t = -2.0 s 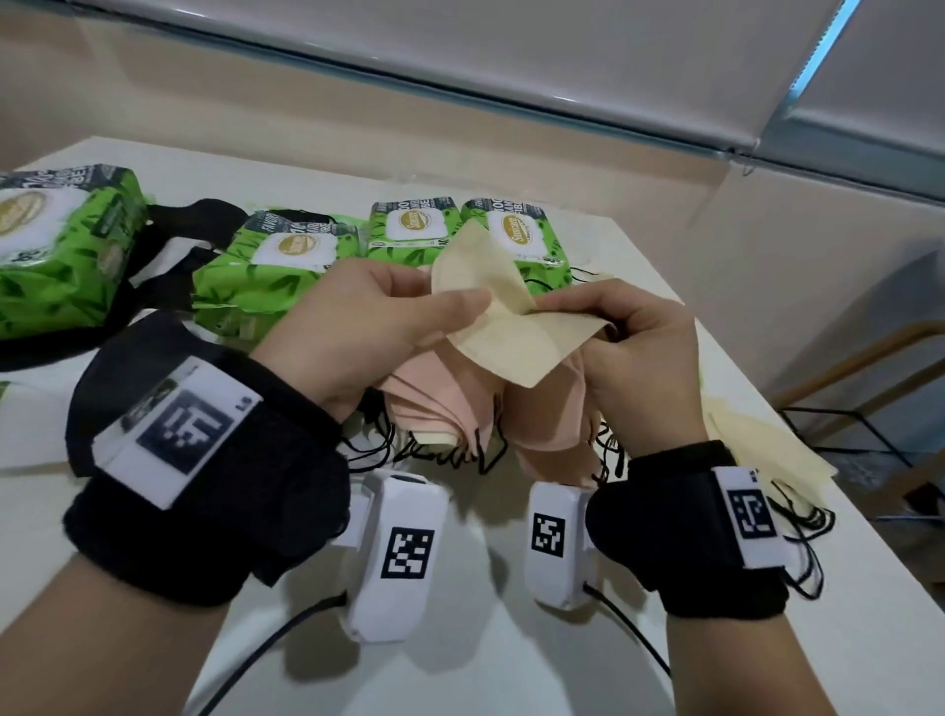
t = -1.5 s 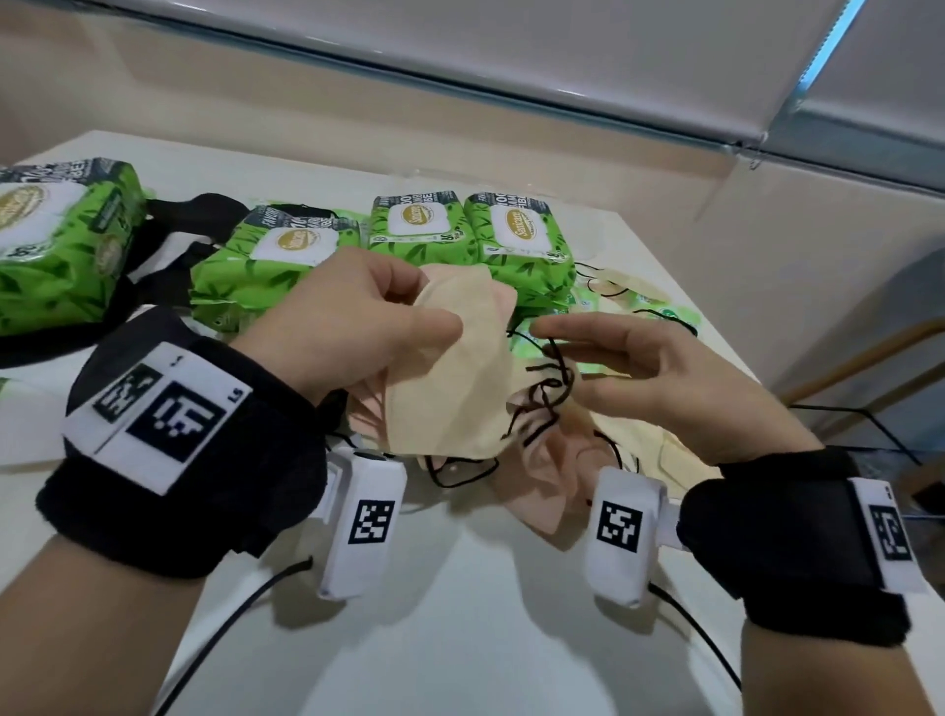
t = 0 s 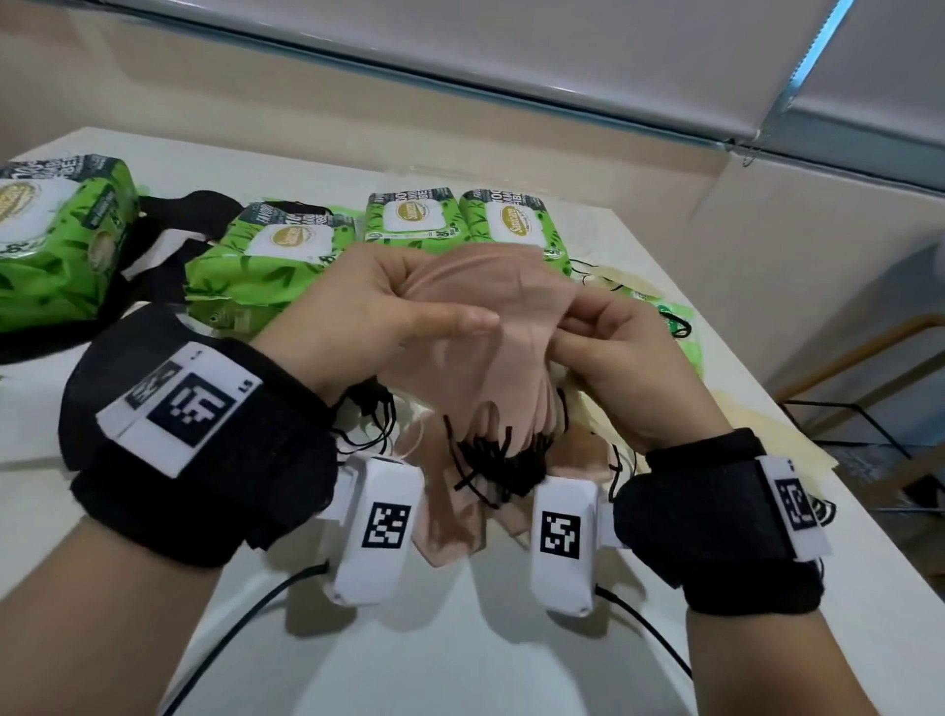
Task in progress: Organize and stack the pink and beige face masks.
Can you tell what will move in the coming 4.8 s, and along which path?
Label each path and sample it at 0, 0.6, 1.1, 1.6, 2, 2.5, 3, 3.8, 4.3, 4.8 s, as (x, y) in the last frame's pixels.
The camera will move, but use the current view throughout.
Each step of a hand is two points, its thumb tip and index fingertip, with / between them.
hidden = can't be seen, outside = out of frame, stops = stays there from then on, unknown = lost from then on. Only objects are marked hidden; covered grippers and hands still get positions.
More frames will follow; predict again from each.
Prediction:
stack of pink face masks: (480, 347) (342, 240) (280, 327) (246, 493) hidden outside outside outside outside outside
small bunch of pink and beige masks: (472, 502) (460, 493) (484, 484) (725, 591) (767, 673) outside hidden hidden outside hidden
left hand: (506, 335)/(494, 293) (370, 181)/(331, 129) (311, 240)/(234, 108) (290, 416)/(229, 208) unknown
right hand: (517, 344)/(512, 317) (423, 484)/(496, 431) (529, 446)/(518, 461) (709, 571)/(685, 536) (721, 674)/(719, 645) (639, 713)/outside outside outside (744, 675)/(783, 713) outside

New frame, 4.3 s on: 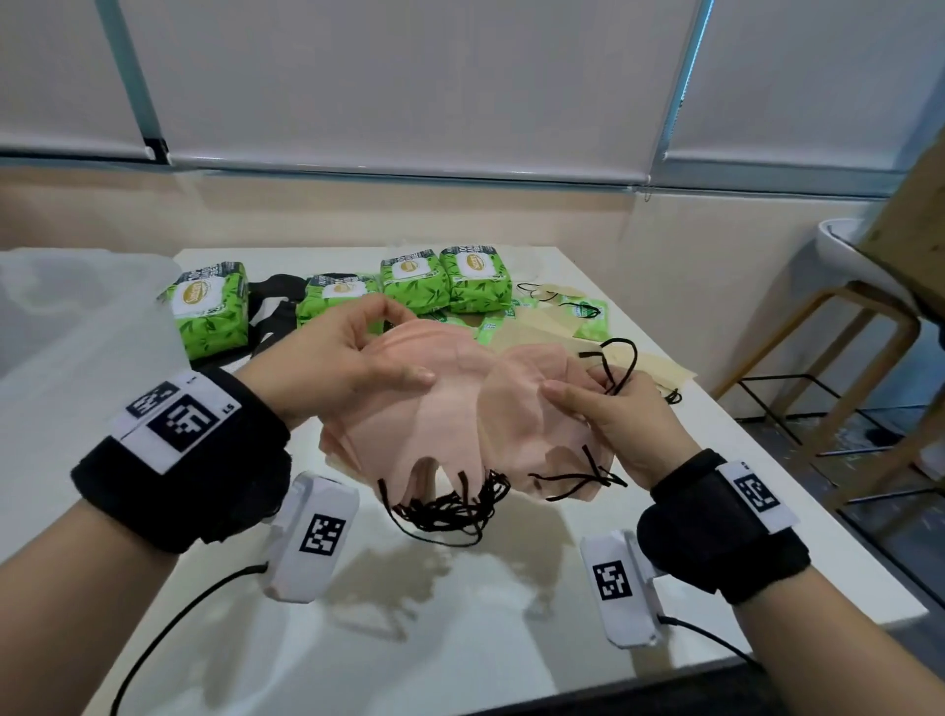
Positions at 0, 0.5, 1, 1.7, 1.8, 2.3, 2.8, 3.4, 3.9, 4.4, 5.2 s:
stack of pink face masks: (413, 413) (425, 414) (456, 429) (459, 422) (459, 421) (462, 428) (437, 430) (411, 422) (441, 402) (428, 408) (416, 380)
small bunch of pink and beige masks: (539, 421) (517, 443) (508, 431) (504, 422) (503, 421) (512, 424) (541, 405) (558, 411) (541, 395) (576, 440) hidden
left hand: (441, 379)/(428, 336) (436, 374)/(454, 372) (481, 383)/(467, 390) (470, 388)/(453, 384) (469, 392)/(455, 388) (471, 405)/(460, 394) (429, 388)/(419, 395) (408, 397)/(428, 373) (435, 374)/(461, 355) (429, 372)/(418, 374) (379, 336)/(399, 333)
right hand: (541, 391)/(548, 393) (519, 415)/(540, 416) (505, 392)/(516, 394) (521, 373)/(542, 403) (524, 375)/(548, 406) (523, 373)/(538, 399) (545, 371)/(548, 377) (570, 380)/(590, 390) (543, 377)/(545, 375) (561, 374)/(571, 338) (469, 423)/(478, 320)

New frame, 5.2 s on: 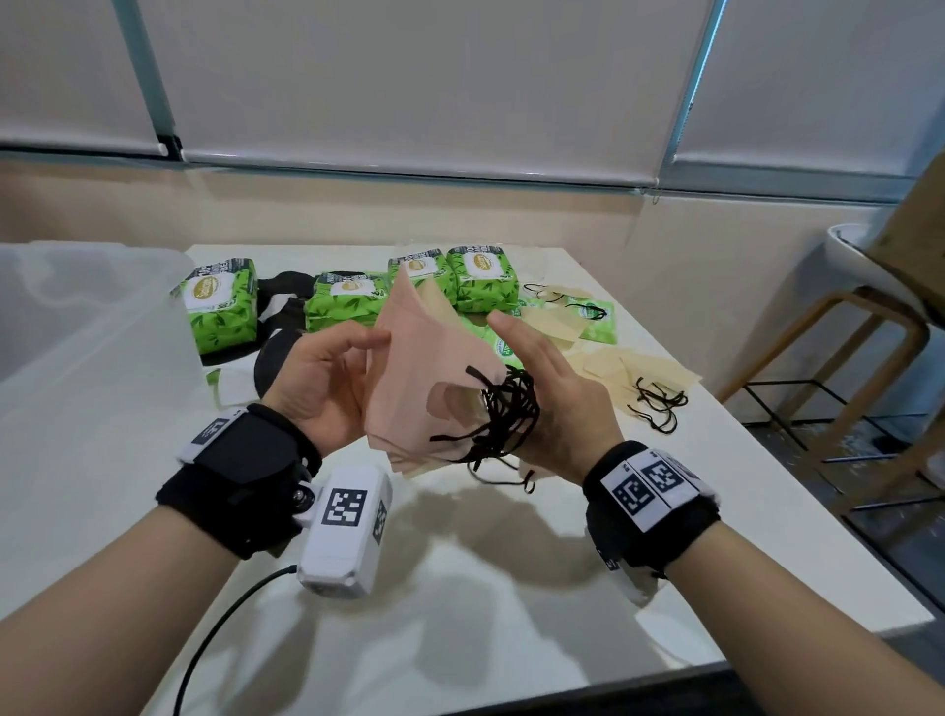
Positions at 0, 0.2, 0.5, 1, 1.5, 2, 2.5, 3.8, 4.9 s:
stack of pink face masks: (425, 376) (433, 365) (429, 384) (403, 379) (379, 329) (402, 354) (459, 412) (445, 405) (462, 413)
small bunch of pink and beige masks: hidden hidden hidden (558, 446) (506, 444) (539, 434) (548, 449) hidden hidden
left hand: (391, 332)/(409, 329) (391, 332)/(433, 318) (401, 353)/(447, 345) (366, 346)/(408, 339) (350, 309)/(387, 309) (379, 364)/(412, 331) (466, 391)/(469, 385) (450, 376)/(457, 379) (453, 375)/(440, 375)
right hand: (477, 420)/(487, 318) (467, 425)/(479, 322) (487, 376)/(480, 343) (498, 379)/(547, 395) (490, 418)/(521, 431) (507, 387)/(513, 390) (480, 399)/(490, 417) (499, 332)/(502, 366) (501, 376)/(479, 394)

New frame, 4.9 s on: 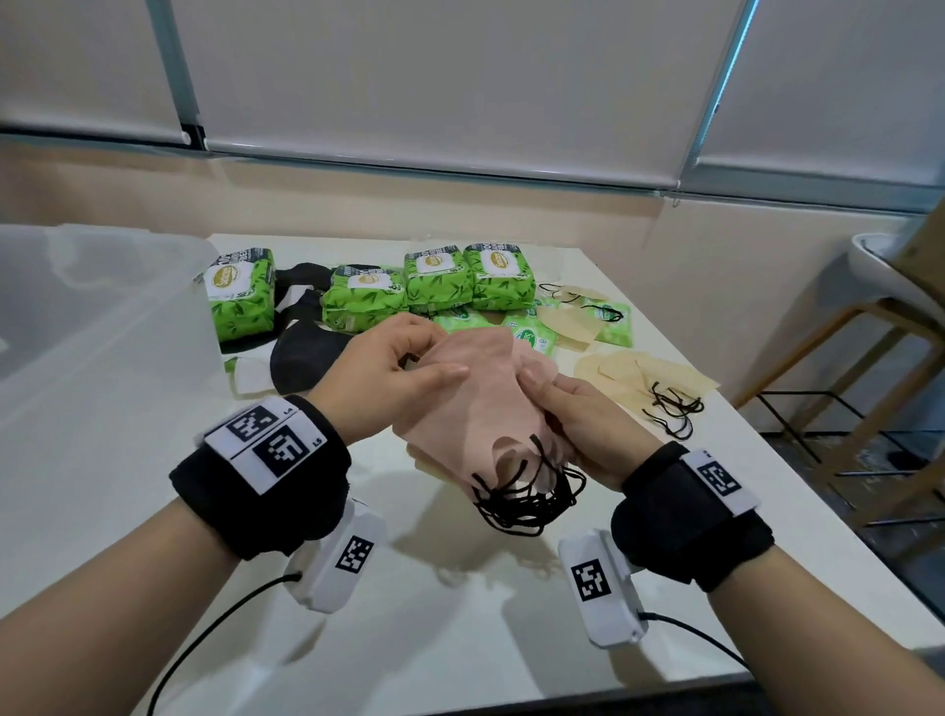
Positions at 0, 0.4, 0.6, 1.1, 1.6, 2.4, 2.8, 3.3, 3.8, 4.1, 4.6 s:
stack of pink face masks: (480, 410) (472, 428) (481, 437) (497, 423) (509, 434) (468, 383) (443, 384) (479, 377) (446, 365) (407, 333) (397, 359)
pink face mask: (446, 416) (446, 416) (446, 416) (446, 416) (446, 416) (446, 416) (446, 416) (446, 416) (446, 416) (446, 416) (474, 404)
left hand: (474, 372)/(459, 372) (498, 397)/(460, 395) (506, 403)/(476, 387) (448, 445)/(467, 330) (463, 428)/(470, 384) (495, 414)/(479, 376) (472, 408)/(452, 370) (469, 433)/(458, 298) (462, 369)/(447, 342) (408, 321)/(396, 303) (398, 352)/(375, 295)
right hand: (519, 375)/(497, 392) (523, 338)/(474, 414) (487, 384)/(453, 392) (506, 372)/(478, 371) (487, 375)/(477, 379) (516, 410)/(514, 416) (527, 403)/(516, 365) (474, 370)/(476, 367) (486, 394)/(489, 374) (498, 343)/(495, 359) (462, 412)/(492, 399)

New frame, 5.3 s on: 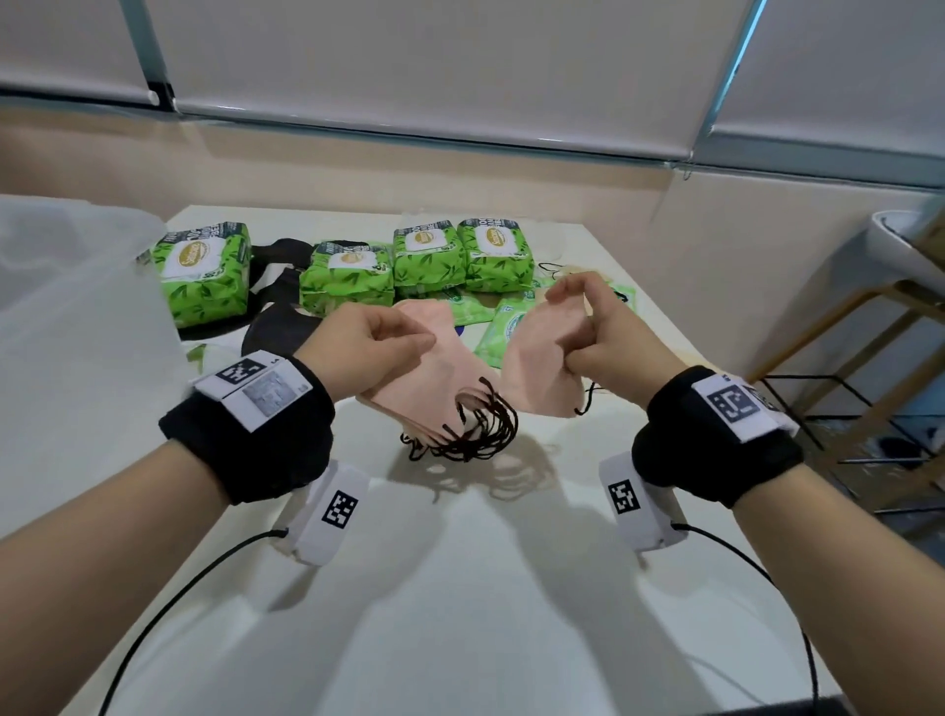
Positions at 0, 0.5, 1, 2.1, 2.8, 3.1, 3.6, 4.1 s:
stack of pink face masks: (431, 376) (488, 388) (482, 378) (449, 312) (462, 287) (465, 290) (457, 280) (463, 255)
pink face mask: (543, 359) (501, 353) hidden hidden hidden hidden hidden hidden
bunch of beige face masks: (660, 374) (660, 374) (660, 374) (611, 339) (561, 302) (552, 300) (602, 261) (598, 226)
beige face mask: (572, 306) (572, 306) (572, 306) (572, 306) (580, 282) hidden hidden hidden
left hand: (432, 336)/(434, 342) (503, 349)/(482, 365) (501, 354)/(469, 319) (467, 319)/(444, 289) (469, 286)/(471, 269) (473, 286)/(474, 272) (463, 276)/(461, 261) (466, 243)/(466, 235)
right hand: (579, 358)/(550, 303) (520, 372)/(512, 327) (495, 349)/(492, 366) (618, 365)/(627, 367) (537, 297)/(566, 305) (550, 311)/(572, 322) (604, 261)/(612, 273) (610, 244)/(610, 231)

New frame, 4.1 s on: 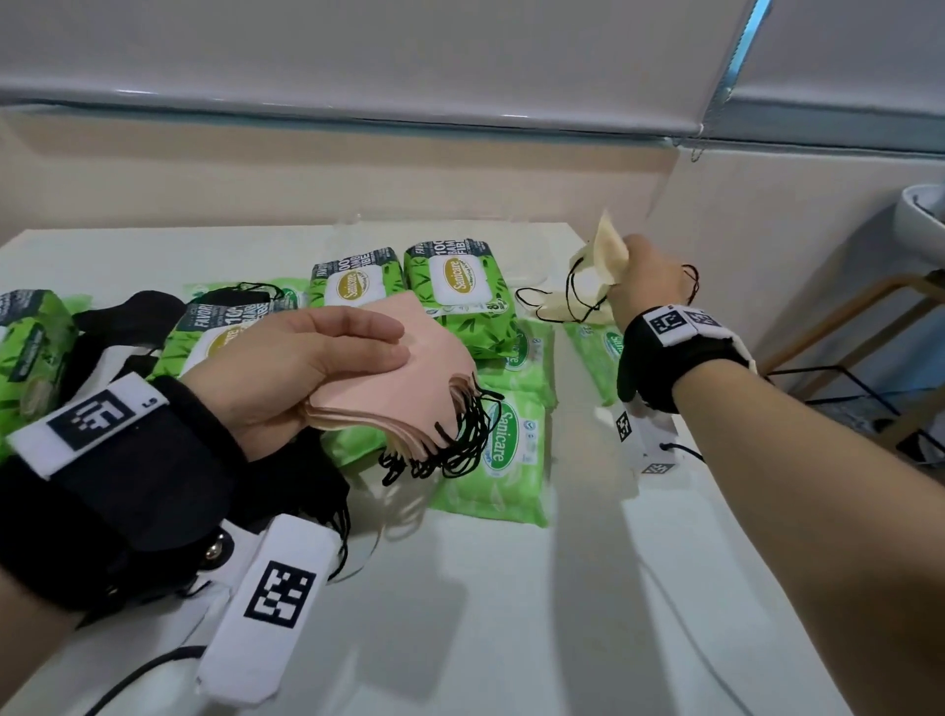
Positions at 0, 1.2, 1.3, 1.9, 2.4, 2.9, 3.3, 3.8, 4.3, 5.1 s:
stack of pink face masks: (399, 376) (394, 350) (391, 347) (404, 403) outside outside outside outside outside outside
bunch of beige face masks: (607, 258) (536, 301) (538, 291) (613, 338) outside outside outside outside hidden hidden
beige face mask: (569, 303) hidden hidden (552, 336) (567, 594) (454, 658) outside outside outside outside
left hand: (402, 360)/(402, 331) (402, 341)/(404, 321) (399, 338)/(404, 319) (398, 405)/(428, 376) outside/(492, 673) outside outside outside outside outside
right hand: (625, 283)/(623, 261) (561, 311)/(566, 312) (546, 300)/(566, 311) (583, 321)/(579, 315) (616, 547)/(595, 531) (675, 604)/(669, 590) (734, 648)/(733, 676) outside outside outside

